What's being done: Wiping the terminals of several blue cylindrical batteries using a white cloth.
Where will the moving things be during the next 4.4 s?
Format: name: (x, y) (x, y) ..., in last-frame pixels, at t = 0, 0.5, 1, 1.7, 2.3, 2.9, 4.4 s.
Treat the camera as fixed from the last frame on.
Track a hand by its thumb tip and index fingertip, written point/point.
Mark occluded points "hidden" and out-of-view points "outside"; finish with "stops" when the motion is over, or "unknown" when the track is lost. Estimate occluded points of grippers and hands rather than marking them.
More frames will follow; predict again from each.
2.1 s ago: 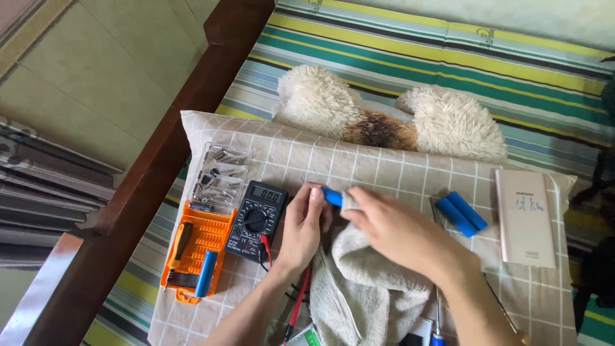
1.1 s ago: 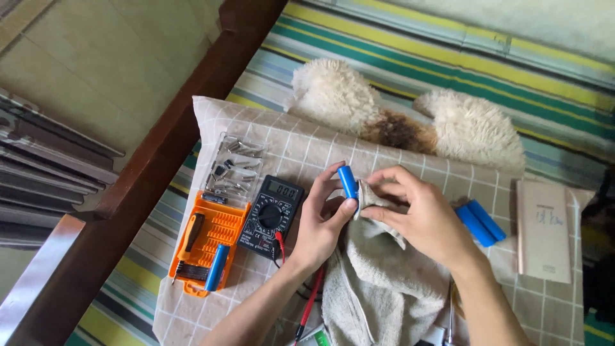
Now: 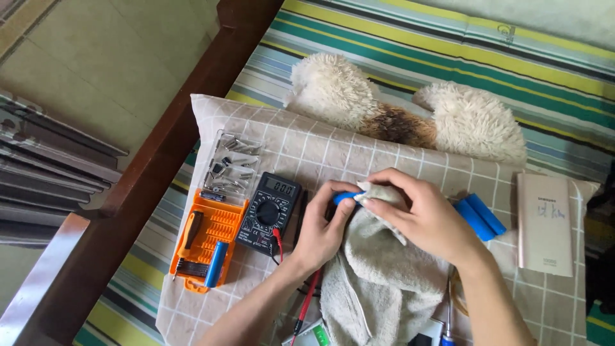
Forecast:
white cloth: (382, 274) (385, 288) (390, 289) (396, 283) (388, 275) (387, 272) (391, 276)
blue cylindrical battery: (347, 198) (334, 197) (345, 194) (355, 197) (356, 202) (352, 198) (358, 203)
left hand: (352, 197)/(356, 188) (340, 189)/(336, 186) (343, 191)/(348, 186) (365, 203)/(356, 191) (371, 208)/(367, 196) (360, 199)/(363, 189) (368, 213)/(366, 194)
right hand: (369, 206)/(364, 191) (354, 195)/(343, 185) (370, 210)/(358, 190) (374, 207)/(363, 187) (379, 199)/(368, 187) (377, 186)/(374, 173) (379, 224)/(372, 199)

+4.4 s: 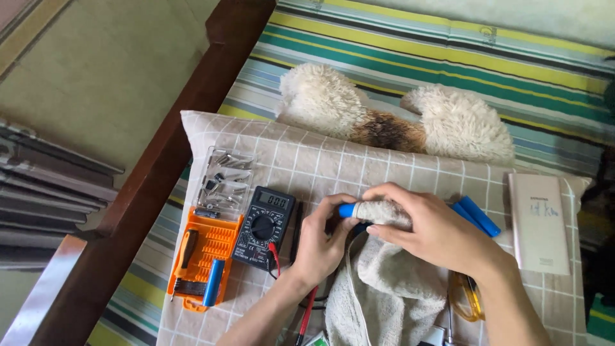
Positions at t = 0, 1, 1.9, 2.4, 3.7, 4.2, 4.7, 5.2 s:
blue cylindrical battery: (348, 210) (343, 202) (339, 201) (350, 206) (352, 208) (351, 216) (348, 210) (355, 215)
left hand: (359, 220)/(356, 201) (351, 208)/(357, 203) (340, 207)/(344, 215) (356, 213)/(351, 205) (358, 215)/(353, 213) (367, 224)/(365, 202) (356, 214)/(363, 199) (364, 225)/(354, 205)
right hand: (370, 231)/(362, 206) (360, 236)/(350, 194) (358, 224)/(351, 201) (365, 227)/(371, 209) (362, 229)/(362, 207) (368, 230)/(366, 208) (372, 221)/(371, 204) (372, 227)/(363, 208)

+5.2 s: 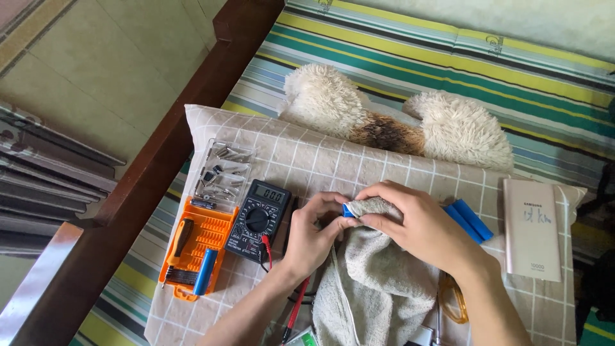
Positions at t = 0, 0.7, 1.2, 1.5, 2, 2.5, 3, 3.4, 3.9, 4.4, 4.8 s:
blue cylindrical battery: (348, 210) (339, 198) (339, 200) (337, 199) (331, 194) (331, 190) (340, 196) (340, 195) (341, 199) (343, 203) (344, 205)
left hand: (357, 220)/(348, 201) (344, 204)/(347, 182) (348, 210)/(344, 201) (347, 205)/(347, 189) (337, 202)/(345, 196) (330, 195)/(341, 202) (341, 201)/(339, 218) (342, 205)/(342, 211) (340, 203)/(338, 203) (346, 208)/(350, 196) (348, 213)/(350, 206)
right hand: (364, 223)/(356, 204) (361, 220)/(362, 198) (364, 216)/(359, 198) (365, 212)/(358, 195) (355, 226)/(362, 218) (348, 221)/(357, 207) (352, 214)/(357, 224) (352, 224)/(355, 203) (346, 224)/(367, 231) (355, 227)/(350, 199) (357, 227)/(354, 204)

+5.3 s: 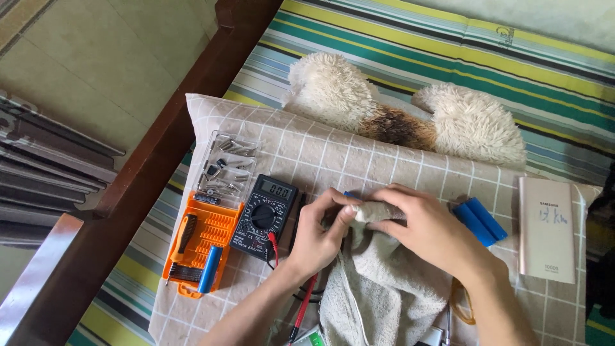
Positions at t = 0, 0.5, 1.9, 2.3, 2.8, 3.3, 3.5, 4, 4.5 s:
blue cylindrical battery: hidden hidden hidden (332, 197) (335, 203) (338, 210) (339, 213) (344, 202) (350, 204)
left hand: (355, 208)/(357, 208) (353, 202)/(361, 192) (362, 211)/(362, 203) (356, 209)/(354, 188) (354, 212)/(356, 217) (366, 216)/(365, 202) (366, 221)/(366, 210) (357, 215)/(357, 224) (363, 218)/(361, 208)
right hand: (371, 228)/(364, 203) (378, 219)/(368, 194) (369, 227)/(380, 218) (370, 222)/(379, 203) (371, 221)/(374, 199) (381, 223)/(365, 188) (375, 244)/(356, 188) (380, 228)/(366, 203) (377, 233)/(362, 202)

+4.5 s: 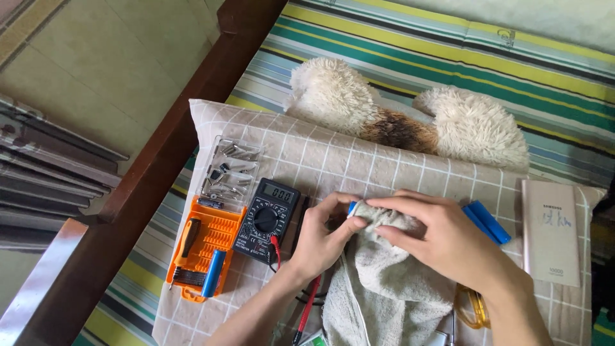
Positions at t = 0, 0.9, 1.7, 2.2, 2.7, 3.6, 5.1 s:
left hand: (366, 222)/(363, 212) (360, 220)/(357, 208) (360, 222)/(349, 213) (363, 223)/(361, 202) (363, 226)/(365, 210) (351, 209)/(360, 212) (359, 215)/(362, 198)
right hand: (379, 237)/(364, 205) (385, 234)/(381, 211) (389, 225)/(380, 204) (395, 239)/(394, 239) (388, 245)/(387, 217) (379, 241)/(363, 205) (387, 239)/(407, 226)

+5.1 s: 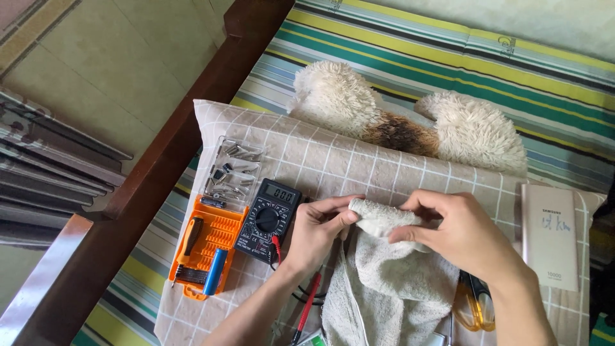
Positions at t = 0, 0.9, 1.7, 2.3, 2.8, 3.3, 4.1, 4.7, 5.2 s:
white cloth: (388, 275) (386, 281) (388, 272) (385, 273) (381, 286) (376, 269) (402, 283) (337, 261) (350, 272)
blue cylindrical battery: hidden (351, 214) (349, 201) (340, 199) (332, 203) (361, 201) (493, 216) stops
left hand: (359, 216)/(362, 199) (367, 229)/(365, 212) (339, 198)/(350, 206) (342, 201)/(350, 201) (318, 193)/(338, 196) (346, 198)/(357, 195) (387, 260)/(395, 245) (307, 221)/(317, 223) (338, 209)/(340, 229)
right hand: (386, 239)/(406, 227) (385, 243)/(364, 203) (399, 221)/(385, 199) (367, 232)/(356, 201) (351, 233)/(356, 235) (357, 222)/(355, 183) (492, 212)/(494, 209) (400, 244)/(401, 236) (377, 225)/(368, 212)

